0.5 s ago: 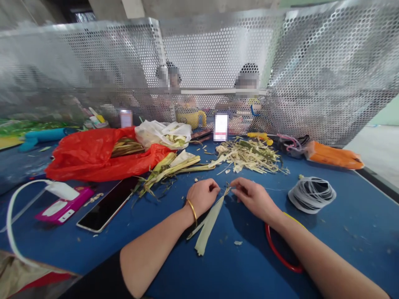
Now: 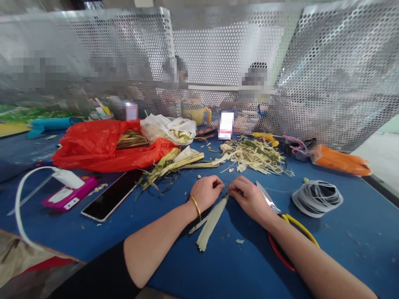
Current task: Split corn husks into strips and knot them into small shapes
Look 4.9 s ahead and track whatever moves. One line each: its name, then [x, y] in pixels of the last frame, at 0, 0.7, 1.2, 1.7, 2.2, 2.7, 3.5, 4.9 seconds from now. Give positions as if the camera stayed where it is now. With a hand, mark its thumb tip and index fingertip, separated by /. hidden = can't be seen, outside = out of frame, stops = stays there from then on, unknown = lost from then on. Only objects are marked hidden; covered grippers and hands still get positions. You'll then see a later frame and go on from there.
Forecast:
bundle of pale corn husk strips: [212, 220] [214, 217] [216, 223] [216, 224] [214, 229] stops
left hand: [222, 186]/[223, 189] [228, 180]/[228, 185] [230, 181]/[227, 186] [229, 186]/[228, 190] [231, 194]/[230, 200] [229, 195]/[230, 200] [229, 195]/[230, 197] [234, 192]/[230, 198]

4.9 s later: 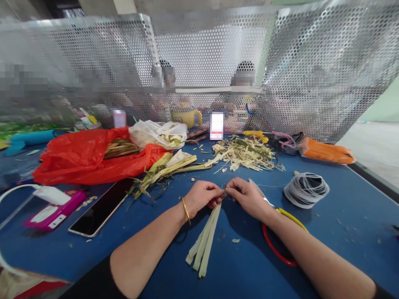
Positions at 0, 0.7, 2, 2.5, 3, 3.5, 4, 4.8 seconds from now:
bundle of pale corn husk strips: [209, 232] [209, 228] [208, 219] [208, 219] [209, 219] [207, 209] [208, 212] [206, 224]
left hand: [227, 191]/[224, 198] [225, 191]/[220, 191] [221, 189]/[225, 191] [222, 188]/[224, 191] [224, 189]/[224, 192] [216, 185]/[215, 190] [218, 181]/[217, 184] [223, 186]/[222, 188]
right hand: [226, 189]/[229, 195] [224, 197]/[228, 204] [224, 191]/[228, 191] [225, 190]/[224, 188] [226, 190]/[225, 191] [236, 180]/[236, 182] [228, 182]/[230, 189] [218, 194]/[219, 197]

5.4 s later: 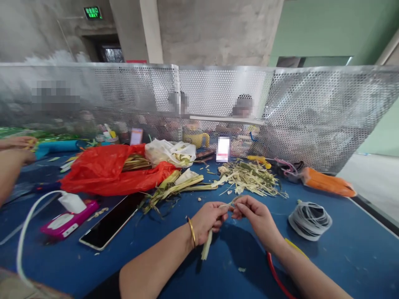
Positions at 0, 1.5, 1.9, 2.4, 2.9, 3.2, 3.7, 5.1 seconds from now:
bundle of pale corn husk strips: [215, 220] [201, 199] [203, 197] [205, 197] [206, 198] [207, 198] [206, 195] [243, 174]
scissors with red and yellow handles: [282, 253] [275, 254] [252, 265] [241, 261] [237, 258] [239, 254] [254, 252] [252, 229]
left hand: [234, 206]/[231, 213] [217, 189]/[214, 189] [217, 190]/[215, 190] [216, 191]/[216, 192] [217, 193]/[216, 195] [216, 193]/[217, 196] [223, 186]/[216, 189] [245, 169]/[245, 175]
right hand: [235, 202]/[234, 207] [277, 281]/[263, 246] [281, 246]/[234, 253] [250, 230]/[219, 245] [247, 228]/[219, 239] [249, 227]/[222, 241] [247, 230]/[236, 247] [251, 171]/[249, 174]

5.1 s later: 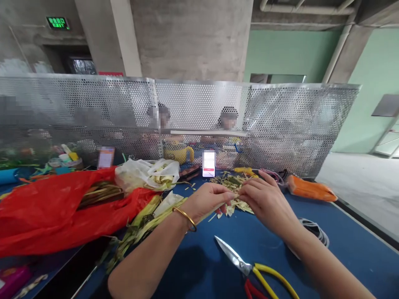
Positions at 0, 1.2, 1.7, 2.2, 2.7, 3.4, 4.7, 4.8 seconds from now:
bundle of pale corn husk strips: [233, 199] [245, 194] [249, 189] [237, 191] [228, 189] [240, 200] [238, 206] [238, 205]
left hand: [235, 194]/[235, 200] [249, 202]/[248, 212] [252, 205]/[252, 216] [247, 201]/[245, 209] [232, 187]/[235, 193] [245, 198]/[246, 204] [238, 191]/[241, 197] [241, 194]/[242, 200]
right hand: [241, 194]/[240, 198] [244, 186]/[247, 195] [246, 184]/[248, 191] [242, 190]/[243, 200] [235, 205]/[233, 205] [243, 185]/[248, 195] [262, 178]/[260, 171] [248, 191]/[243, 186]

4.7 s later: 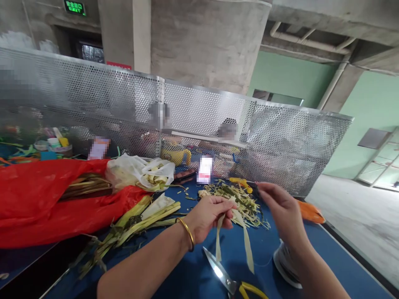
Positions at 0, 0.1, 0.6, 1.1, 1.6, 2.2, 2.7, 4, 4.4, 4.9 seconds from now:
bundle of pale corn husk strips: [233, 218] [233, 217] [236, 224] [234, 218] [231, 215] [230, 210] [228, 218] [229, 213] [239, 230] [214, 207]
left hand: [234, 202]/[237, 209] [238, 206]/[238, 213] [241, 212]/[240, 219] [233, 204]/[234, 210] [232, 202]/[233, 203] [228, 200]/[229, 200] [230, 203]/[233, 203] [239, 217]/[239, 217] [245, 231]/[247, 241] [218, 192]/[224, 193]
right hand: [259, 192]/[258, 185] [244, 203]/[240, 197] [240, 210]/[233, 207] [245, 206]/[236, 206] [240, 207]/[243, 218] [235, 208]/[235, 212] [237, 211]/[237, 218] [237, 206]/[233, 206] [235, 207]/[238, 215] [235, 212]/[232, 213]

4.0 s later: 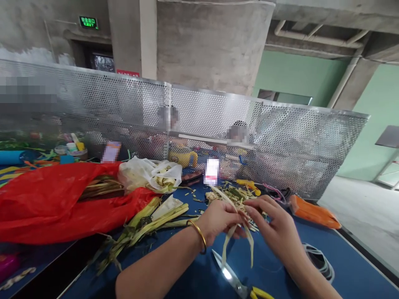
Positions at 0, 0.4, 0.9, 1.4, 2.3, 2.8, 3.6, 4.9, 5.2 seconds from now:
bundle of pale corn husk strips: [238, 216] [249, 233] [223, 210] [226, 210] [243, 212] [244, 214] [230, 214] [237, 214] [241, 216]
left hand: [248, 220]/[248, 220] [255, 235]/[257, 245] [226, 194]/[232, 196] [228, 197]/[234, 197] [239, 208]/[243, 209] [242, 211]/[244, 210] [237, 204]/[233, 203] [242, 218]/[244, 219] [247, 225]/[246, 225]
right hand: [246, 209]/[242, 209] [244, 210]/[247, 218] [244, 215]/[241, 216] [234, 222]/[229, 220] [245, 205]/[247, 213] [242, 208]/[243, 216] [233, 220]/[225, 219] [242, 211]/[239, 215] [244, 208]/[242, 214]

